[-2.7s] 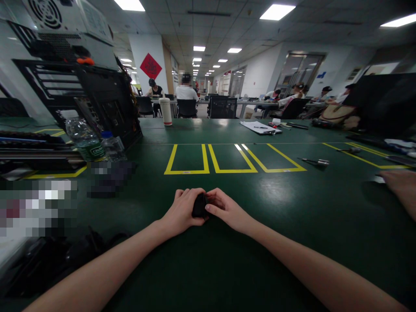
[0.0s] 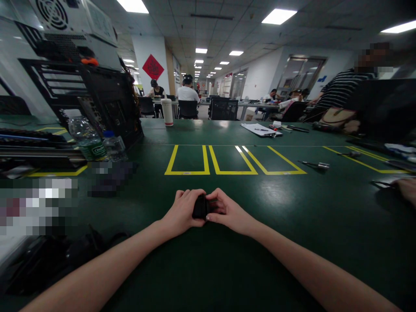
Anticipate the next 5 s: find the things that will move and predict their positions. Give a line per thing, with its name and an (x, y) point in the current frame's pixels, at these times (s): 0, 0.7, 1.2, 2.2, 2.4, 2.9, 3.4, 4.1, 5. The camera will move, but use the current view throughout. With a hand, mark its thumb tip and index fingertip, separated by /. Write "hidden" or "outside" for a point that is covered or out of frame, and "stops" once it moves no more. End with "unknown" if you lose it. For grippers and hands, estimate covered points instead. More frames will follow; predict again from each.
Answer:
right hand: (209, 219)/(208, 202) (209, 215)/(208, 202) (208, 218)/(207, 203) (209, 208)/(206, 199) (208, 217)/(208, 202) (209, 210)/(207, 201) (209, 207)/(207, 200) (208, 210)/(207, 199) (209, 219)/(208, 201)

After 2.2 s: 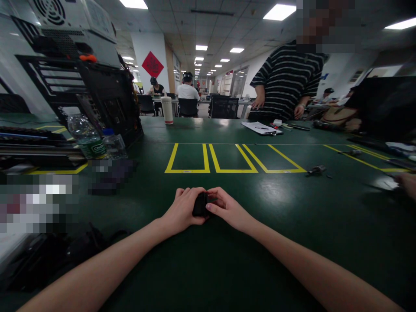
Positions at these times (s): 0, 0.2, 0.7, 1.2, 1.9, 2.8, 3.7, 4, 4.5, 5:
right hand: (209, 206)/(206, 197) (208, 215)/(208, 200) (209, 208)/(207, 199) (209, 205)/(207, 198) (208, 208)/(207, 197) (209, 217)/(208, 200) (208, 208)/(208, 200) (208, 212)/(207, 199) (208, 209)/(207, 200) (209, 213)/(208, 198)

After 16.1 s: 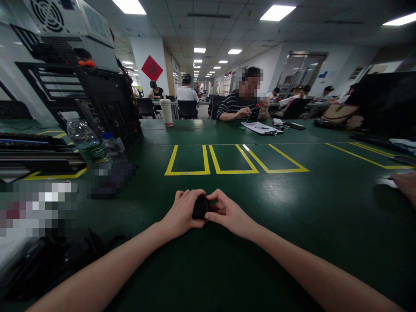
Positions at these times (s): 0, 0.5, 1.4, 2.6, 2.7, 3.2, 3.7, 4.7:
right hand: (208, 215)/(207, 203) (207, 213)/(206, 202) (207, 210)/(206, 200) (207, 209)/(205, 199) (208, 213)/(205, 202) (208, 207)/(205, 199) (208, 209)/(208, 204) (208, 212)/(205, 202)

